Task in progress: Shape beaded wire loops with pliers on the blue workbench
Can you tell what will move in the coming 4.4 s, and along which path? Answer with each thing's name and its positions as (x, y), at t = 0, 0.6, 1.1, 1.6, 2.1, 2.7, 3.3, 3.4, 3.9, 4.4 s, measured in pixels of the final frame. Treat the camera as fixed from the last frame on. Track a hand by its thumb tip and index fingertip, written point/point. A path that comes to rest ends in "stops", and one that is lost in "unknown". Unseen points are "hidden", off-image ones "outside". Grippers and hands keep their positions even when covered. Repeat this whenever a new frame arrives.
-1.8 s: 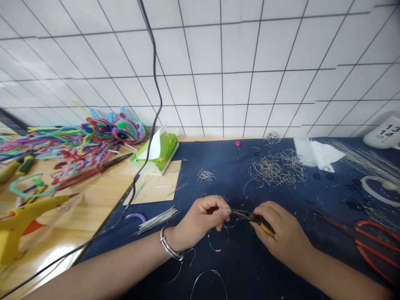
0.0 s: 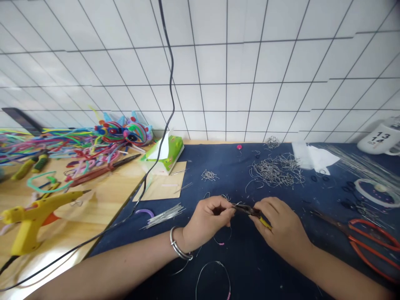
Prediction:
right hand: (256, 215)/(256, 212) (257, 216)/(255, 213) (255, 219)/(254, 216) (254, 219)/(253, 215) (255, 220)/(254, 216) (253, 220)/(253, 219) (254, 220)/(253, 220) (253, 220)/(253, 220) (254, 220)/(252, 216) (256, 218)/(255, 213)

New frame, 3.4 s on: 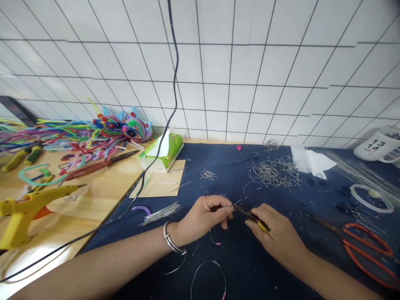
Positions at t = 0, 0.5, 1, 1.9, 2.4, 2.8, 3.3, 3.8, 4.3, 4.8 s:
thin wire loop with pink beads: (229, 214) (228, 214) (229, 215) (229, 212) (229, 212) (234, 221) (233, 220) (239, 229) (238, 242) (231, 238)
left hand: (232, 210)/(233, 215) (232, 209)/(232, 216) (233, 211)/(231, 218) (232, 207)/(231, 214) (230, 209)/(232, 212) (231, 220)/(235, 225) (232, 224)/(233, 230) (242, 228)/(240, 232) (244, 245)/(238, 251) (237, 233)/(234, 239)
right hand: (251, 221)/(251, 221) (252, 221)/(250, 217) (254, 219)/(253, 214) (253, 222)/(252, 217) (252, 227)/(250, 212) (245, 221)/(240, 222) (243, 212)/(243, 220) (249, 225)/(247, 232) (247, 232)/(247, 241) (241, 225)/(240, 229)

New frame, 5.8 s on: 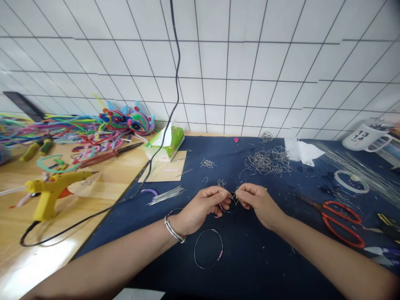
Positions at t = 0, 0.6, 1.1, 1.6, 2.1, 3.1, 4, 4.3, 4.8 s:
thin wire loop with pink beads: (230, 203) (229, 213) (228, 208) (232, 213) (228, 218) (225, 206) (224, 208) (225, 206) (224, 199)
left hand: (226, 193)/(231, 197) (232, 202)/(232, 205) (229, 198)/(228, 203) (229, 199)/(229, 204) (227, 201)/(227, 205) (227, 198)/(228, 202) (228, 200)/(229, 206) (226, 199)/(226, 204) (225, 190)/(229, 195)
right hand: (238, 191)/(239, 199) (236, 194)/(237, 200) (234, 202)/(235, 208) (233, 206)/(235, 211) (232, 207)/(236, 214) (229, 205)/(230, 207) (232, 201)/(234, 203) (233, 200)/(234, 204) (234, 194)/(234, 198)

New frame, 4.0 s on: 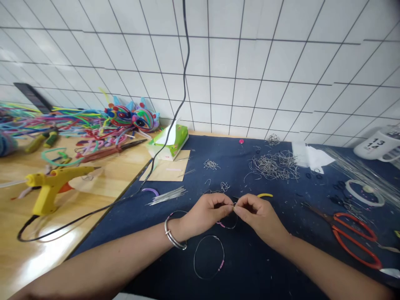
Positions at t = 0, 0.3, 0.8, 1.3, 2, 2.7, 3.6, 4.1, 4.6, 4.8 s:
thin wire loop with pink beads: (228, 216) (229, 213) (229, 206) (228, 210) (228, 208) (229, 207) (232, 210) (231, 206) (231, 211) (234, 212)
left hand: (232, 207)/(234, 213) (231, 206)/(230, 212) (231, 197)/(234, 201) (233, 199)/(233, 209) (232, 201)/(233, 206) (231, 198)/(231, 207) (236, 207)/(234, 214) (233, 200)/(231, 207) (234, 204)/(235, 211) (235, 205)/(235, 211)

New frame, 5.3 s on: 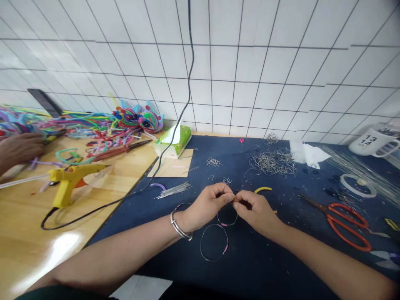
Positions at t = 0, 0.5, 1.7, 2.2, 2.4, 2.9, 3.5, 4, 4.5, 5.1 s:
thin wire loop with pink beads: (227, 212) (222, 195) (228, 201) (230, 207) (229, 207) (230, 208) (232, 199) (232, 197) (233, 200) (235, 207)
left hand: (234, 194)/(232, 201) (227, 185)/(226, 191) (230, 189)/(230, 193) (232, 195)/(236, 200) (221, 177)/(225, 179) (213, 175)/(215, 175) (212, 178)/(213, 182) (221, 185)/(223, 189) (229, 197)/(231, 200) (230, 196)/(231, 199)
right hand: (238, 204)/(238, 210) (239, 197)/(238, 203) (237, 197)/(235, 198) (237, 198)/(240, 204) (238, 198)/(242, 204) (239, 198)/(241, 204) (242, 193)/(242, 197) stops

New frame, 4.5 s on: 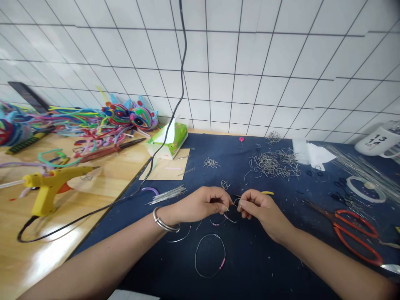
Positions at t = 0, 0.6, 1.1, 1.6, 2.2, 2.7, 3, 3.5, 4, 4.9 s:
thin wire loop with pink beads: (232, 211) (233, 219) (235, 216) (235, 211) (237, 212) (238, 211) (238, 211) (239, 215) (240, 215) (236, 207)
left hand: (226, 208)/(229, 211) (228, 207)/(229, 210) (233, 210)/(236, 210) (232, 204)/(232, 207) (232, 208)/(232, 211) (231, 205)/(238, 207) (232, 207)/(238, 210) (232, 204)/(234, 209) (233, 205)/(232, 212) (227, 195)/(227, 203)
right hand: (242, 202)/(242, 206) (242, 204)/(242, 206) (240, 206)/(241, 210) (242, 207)/(240, 209) (243, 209)/(240, 212) (246, 206)/(242, 210) (247, 207)/(242, 210) (244, 208)/(241, 212) (245, 206)/(242, 210) (239, 212)/(237, 215)

